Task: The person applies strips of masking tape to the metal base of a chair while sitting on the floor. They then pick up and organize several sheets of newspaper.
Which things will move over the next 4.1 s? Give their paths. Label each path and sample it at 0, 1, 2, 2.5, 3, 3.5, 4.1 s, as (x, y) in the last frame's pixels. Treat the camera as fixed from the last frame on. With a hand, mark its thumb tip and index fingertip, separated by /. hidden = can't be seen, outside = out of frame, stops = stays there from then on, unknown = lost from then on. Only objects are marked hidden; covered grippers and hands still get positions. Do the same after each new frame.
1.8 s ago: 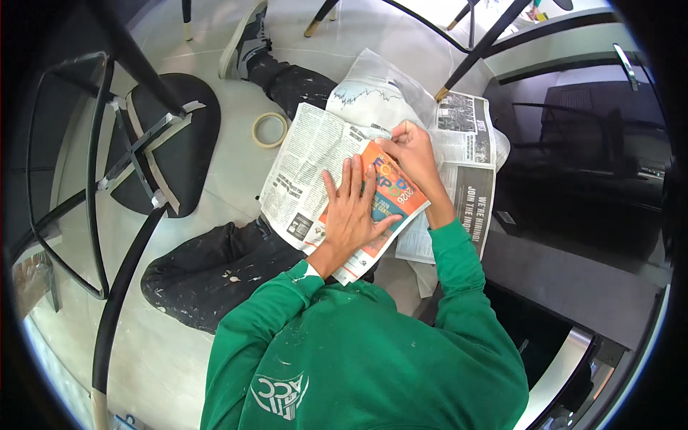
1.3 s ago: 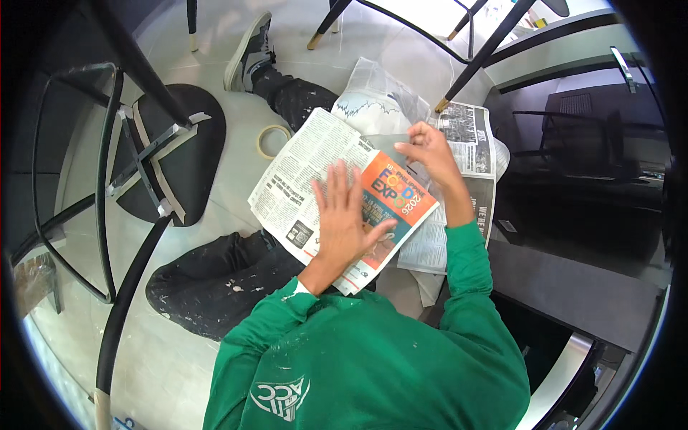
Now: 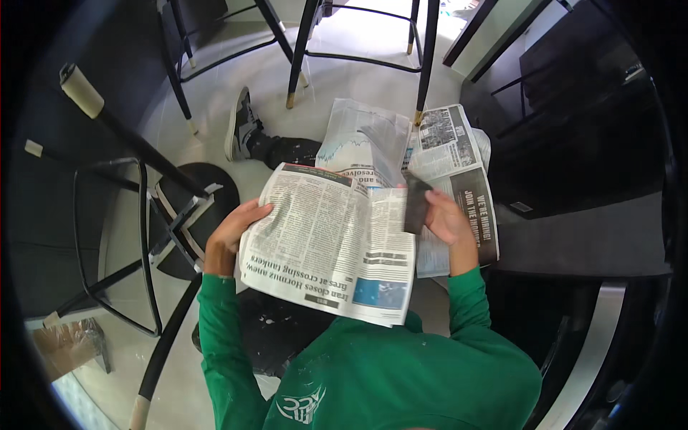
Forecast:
folded newspaper sheet: (326, 243) (343, 217) (333, 219) (346, 224) stops
gray metal scraper blade: (416, 202) (433, 197) (410, 244) (418, 205) (410, 208) (407, 209) (411, 196)
left hand: (269, 206)/(281, 203) (371, 265)/(371, 255) (359, 243)/(356, 237) (394, 265)/(391, 256) (394, 255)/(369, 213) stops
right hand: (428, 191)/(413, 187) (453, 200)/(452, 194) (426, 225)/(421, 224) (416, 199)/(412, 200) (413, 200)/(407, 200) (412, 196)/(406, 197) (419, 184)/(414, 185)

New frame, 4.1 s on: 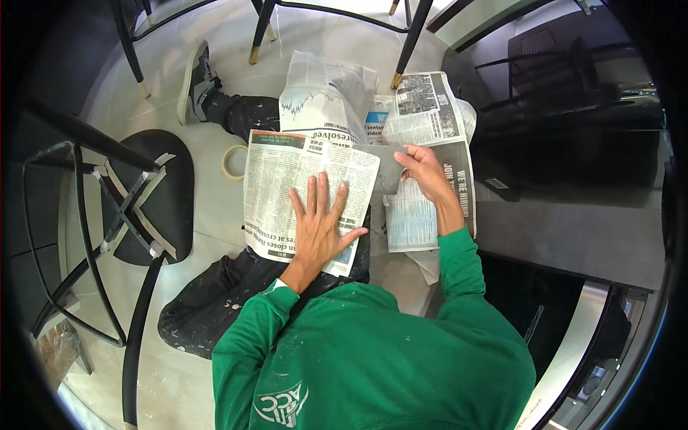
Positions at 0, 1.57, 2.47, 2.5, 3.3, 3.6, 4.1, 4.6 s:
folded newspaper sheet: (308, 199) (307, 194) (305, 192) (307, 187) (483, 129) (230, 113) (170, 182) (126, 238)
gray metal scraper blade: (387, 167) (407, 150) hidden hidden hidden hidden hidden hidden
black bar stool with masking tape: (124, 206) (124, 206) (124, 206) (124, 206) (124, 206) (125, 213) (114, 229) (109, 206)
left hand: (365, 232)/(343, 183) (256, 214)/(218, 207) (250, 219)/(251, 210) (248, 215)/(245, 207) (226, 203)/(209, 205) (140, 292)/(135, 302) (121, 305)/(119, 306) (72, 272)/(70, 272)
right hand: (397, 154)/(390, 154) (428, 146)/(428, 138) (376, 137)/(378, 133) (384, 134)/(385, 131) (518, 102)/(514, 83) (178, 83)/(166, 75) (131, 182)/(116, 184) (133, 297)/(131, 291)

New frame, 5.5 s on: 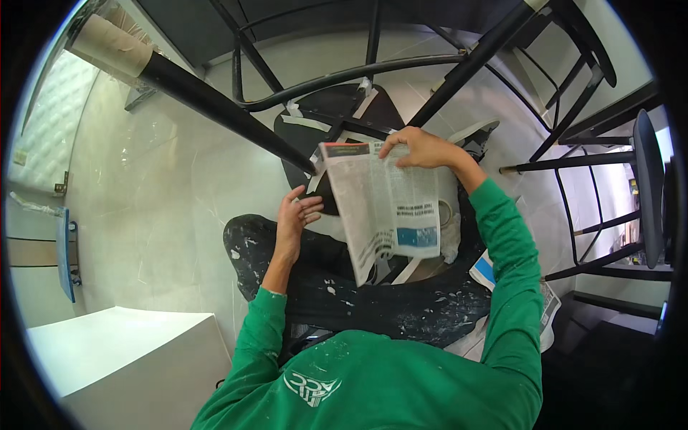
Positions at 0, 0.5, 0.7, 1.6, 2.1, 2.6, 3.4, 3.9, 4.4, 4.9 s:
folded newspaper sheet: (382, 206) (367, 192) (364, 192) (363, 186) (372, 182) (368, 186) (376, 188) (394, 188) (479, 217) (417, 281)
left hand: (290, 200)/(302, 187) (330, 185)/(316, 177) (317, 188)/(307, 182) (364, 212)/(357, 188) (369, 189)/(354, 157) (372, 183)/(353, 151) (366, 183)/(346, 152) (392, 144)/(391, 132) (437, 141)/(435, 143) (412, 219)/(413, 221)
right hand: (400, 166)/(383, 159) (390, 159)/(373, 151) (405, 158)/(404, 142) (414, 157)/(415, 154) (408, 158)/(409, 149) (389, 173)/(386, 167) (416, 154)/(416, 150) (432, 155)/(432, 149) (510, 157)/(504, 142) (455, 216)/(452, 209)

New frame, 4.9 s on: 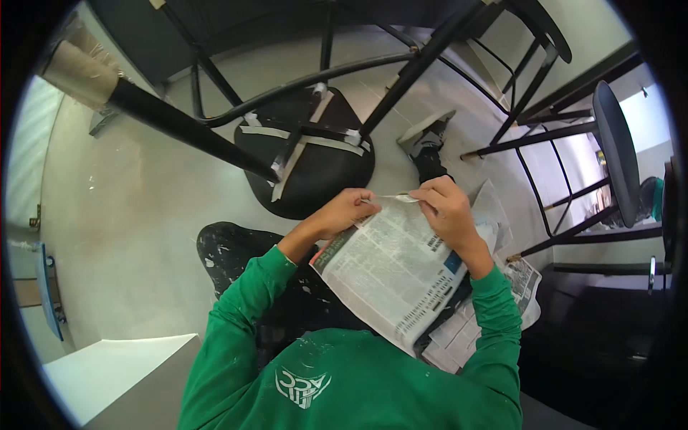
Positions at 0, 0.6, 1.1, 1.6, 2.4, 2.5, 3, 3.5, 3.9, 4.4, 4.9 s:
folded newspaper sheet: (392, 269) (365, 257) (377, 251) (390, 249) (399, 230) (398, 227) (384, 242) (389, 260) stops
left hand: (379, 210)/(381, 212) (368, 201)/(375, 199) (381, 202)/(380, 203) (380, 197)/(376, 198) (359, 199)/(355, 187) (349, 198)/(348, 183) (345, 187)/(356, 166) (338, 209)/(363, 194) (357, 203)/(369, 205) (363, 211)/(373, 224) (368, 232)/(371, 225)
right hand: (420, 200)/(416, 194) (413, 219)/(407, 214) (428, 208)/(428, 186) (408, 205)/(409, 203) (429, 196)/(428, 199) (437, 193)/(434, 198) (441, 205)/(436, 207) (423, 231)/(418, 233) (429, 229)/(424, 233) (423, 230)/(419, 235) (418, 228)/(412, 232)

